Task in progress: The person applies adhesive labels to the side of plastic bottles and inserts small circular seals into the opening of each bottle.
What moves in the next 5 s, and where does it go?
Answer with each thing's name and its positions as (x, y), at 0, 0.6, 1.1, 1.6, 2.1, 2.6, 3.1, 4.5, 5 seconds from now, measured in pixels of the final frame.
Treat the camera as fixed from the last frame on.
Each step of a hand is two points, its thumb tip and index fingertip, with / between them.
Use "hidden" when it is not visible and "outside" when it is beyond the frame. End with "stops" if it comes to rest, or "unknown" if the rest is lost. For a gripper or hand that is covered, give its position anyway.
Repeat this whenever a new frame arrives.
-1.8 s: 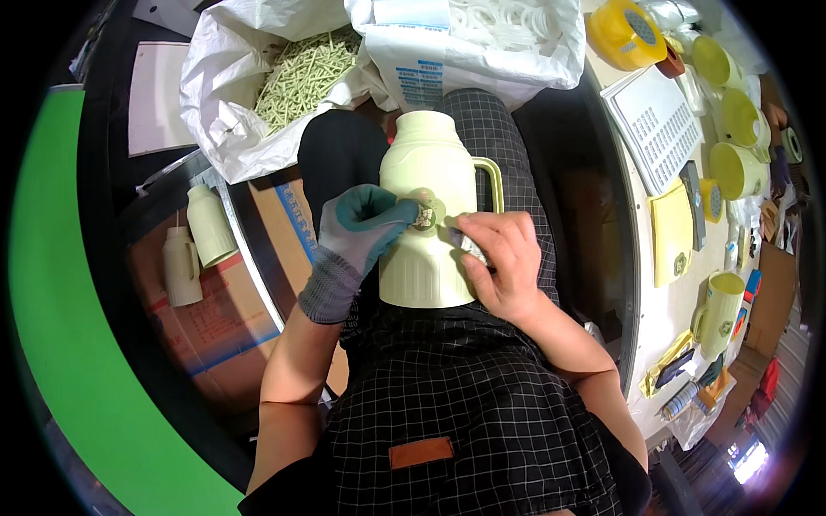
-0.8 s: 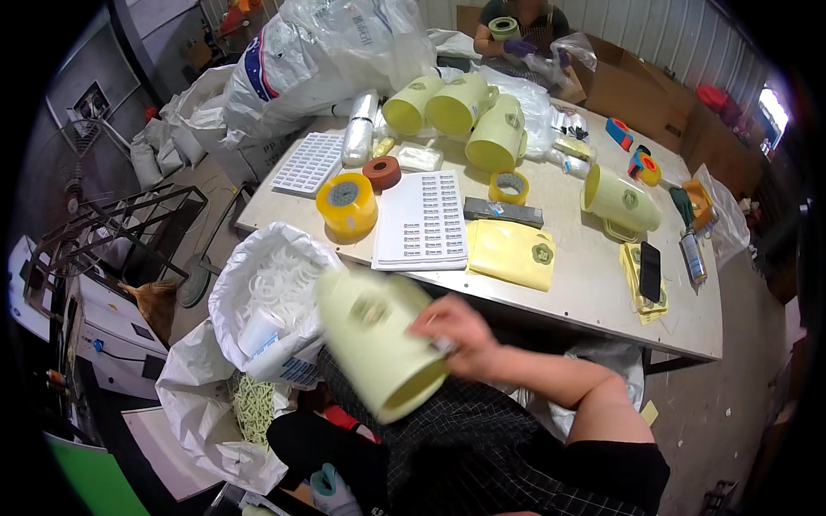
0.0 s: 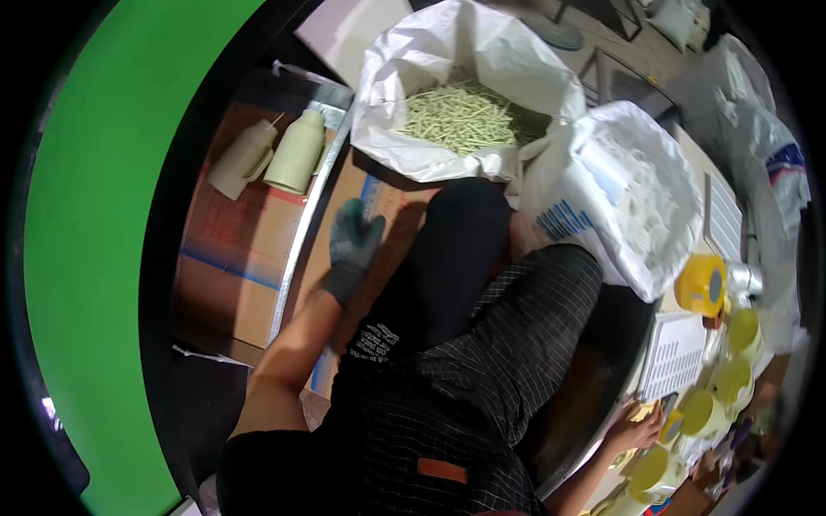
pale green plastic bottle with handle: (296, 152) (305, 150) (572, 304) (495, 317) (485, 265) (519, 260) (529, 325) (525, 310) (545, 343)
small blade tool with wrapped grip: (671, 464) (649, 429) stops
thin pale green plastic stick: hidden hidden (671, 337) (657, 301) (641, 266) (623, 235) hidden hidden hidden
left hand: (383, 218)/(361, 202) (302, 139)/(300, 146) (460, 297)/(463, 251) (481, 349)/(493, 328) (479, 300)/(467, 233) (507, 307)/(502, 221) (502, 321)/(519, 260) (502, 293)/(515, 279) (526, 340)/(543, 311)
right hand: (639, 404)/(656, 406) (540, 294)/(560, 268) (626, 346)/(635, 294) (458, 344)/(517, 292) (461, 293)/(505, 230) (608, 231)/(616, 217) (634, 219)/(636, 217) (492, 348)/(517, 328) (511, 381)/(553, 372)

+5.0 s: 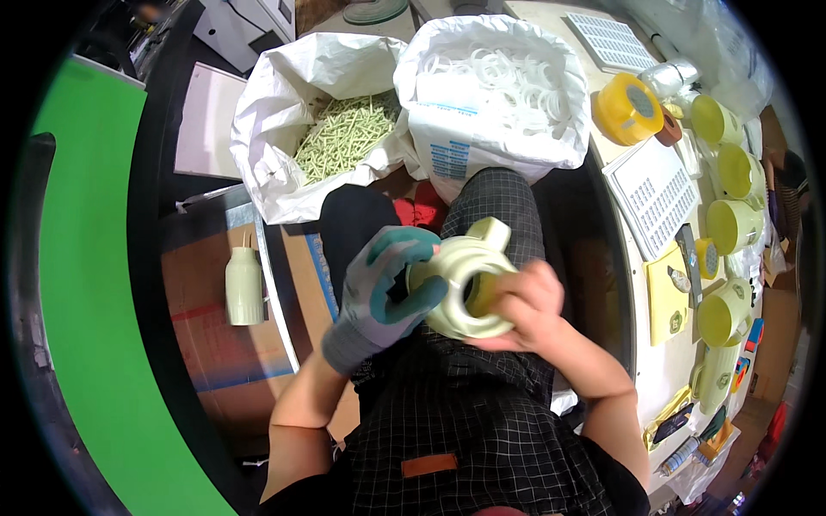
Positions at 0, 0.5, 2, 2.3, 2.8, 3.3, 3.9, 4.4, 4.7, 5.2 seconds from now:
pale green plastic bottle with handle: (462, 284) (467, 272) (439, 264) (438, 269) (459, 282) (453, 282) (451, 276) stops
small blade tool with wrapped grip: (679, 279) (679, 279) (679, 279) (679, 279) (679, 279) (679, 279) (676, 266) (682, 264) (651, 205) (649, 203)
left hand: (442, 293)/(434, 259) (432, 162)/(402, 131) (353, 253)/(353, 249) (360, 258)/(362, 256) (378, 285)/(358, 253) (439, 280)/(423, 229) (449, 246)/(456, 214) (616, 252)/(637, 208) (603, 252)/(626, 215) (602, 252)/(624, 216)
right hand: (465, 335)/(495, 302) (518, 347)/(540, 286) (472, 345)/(500, 282) (468, 345)/(492, 293) (531, 340)/(541, 240) (489, 217)/(495, 191) (665, 266)/(672, 258) (670, 267)/(679, 255) (642, 209)/(647, 201) (641, 207)/(645, 200)

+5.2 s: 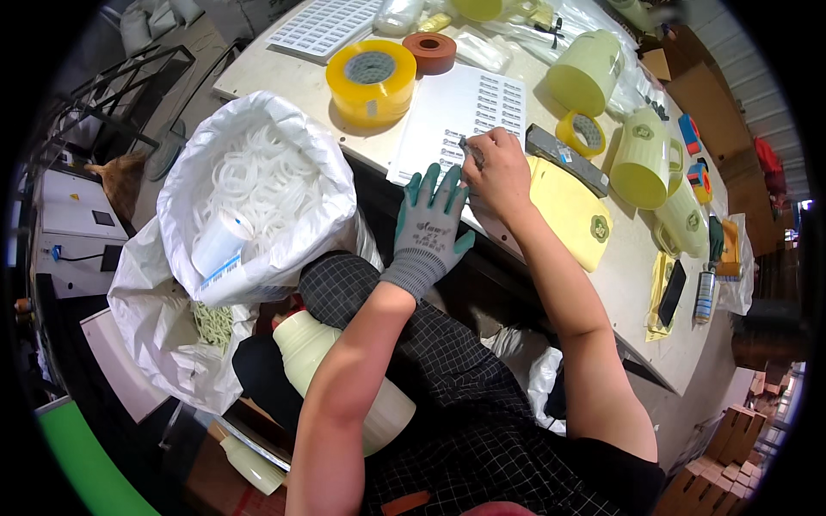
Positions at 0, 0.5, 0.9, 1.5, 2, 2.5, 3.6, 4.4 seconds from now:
pale green plastic bottle with handle: (345, 383) (345, 383) (343, 383) (354, 380) (354, 380) (357, 378) (331, 384) (322, 362)
small blade tool with wrapped grip: (471, 152) (462, 185) (364, 355) (357, 381) (357, 391) (359, 386) (565, 275) (610, 227)
small clear text label: (454, 137) (447, 165) (340, 353) (343, 376) (333, 389) (340, 382) hidden hidden
left hand: (467, 233)/(460, 182) (473, 292)/(454, 247) (348, 407)/(326, 398) (371, 414)/(362, 415) (373, 413)/(349, 414) (375, 410)/(349, 402) (267, 325)/(240, 305) (580, 233)/(575, 206)
right hand: (471, 157)/(470, 145) (460, 199)/(446, 175) (387, 360)/(351, 354) (388, 383)/(346, 381) (380, 390)/(338, 390) (382, 384)/(344, 382) (553, 273)/(555, 257) (597, 219)/(601, 223)

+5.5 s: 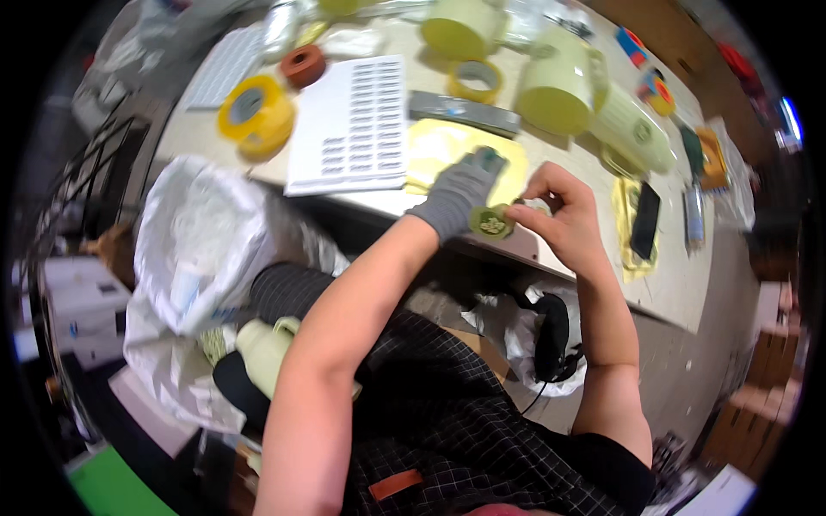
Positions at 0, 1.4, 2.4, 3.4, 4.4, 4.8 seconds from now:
pale green plastic bottle with handle: (277, 359) (313, 362) (487, 31) stops
small blade tool with wrapped grip: (539, 204) (285, 349) (460, 100) (463, 235) (520, 191) hidden
green flower-shaped sticker: (492, 223) (294, 375) hidden hidden hidden hidden
yellow sticker backing sheet: (462, 160) (462, 160) (468, 170) (420, 248) hidden hidden
left hand: (509, 223)/(505, 166) (342, 414)/(304, 399) (360, 379)/(331, 359) (381, 379)/(366, 359) (394, 374)/(382, 355) (393, 374)/(376, 354)
right hand: (513, 213)/(536, 205) (296, 375)/(285, 341) (439, 116)/(464, 99) (448, 237)/(455, 233) (508, 205)/(517, 175) (473, 173)/(485, 143)

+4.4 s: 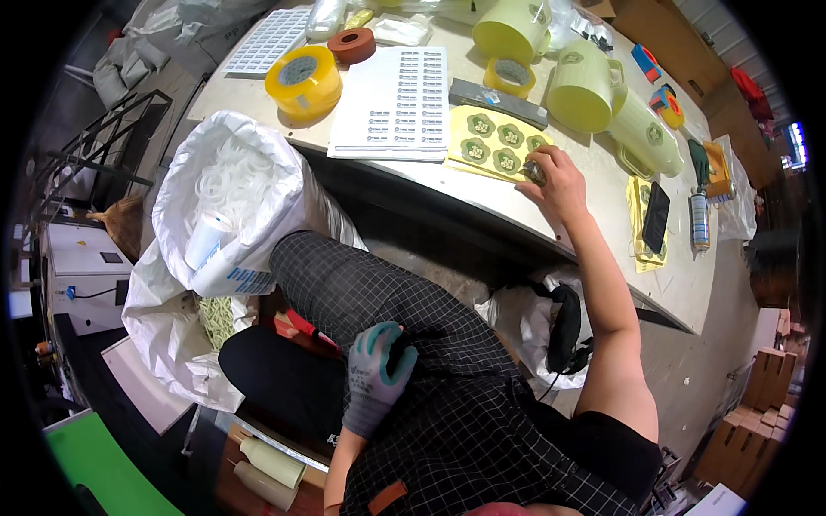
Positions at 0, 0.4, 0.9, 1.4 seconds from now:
left hand: (411, 350)/(400, 329) (411, 348)/(394, 327) (269, 440)/(272, 449) (272, 463)/(281, 461)
right hand: (521, 185)/(530, 156) (488, 157)/(499, 129) (401, 223)/(388, 197) (351, 318)/(325, 299)

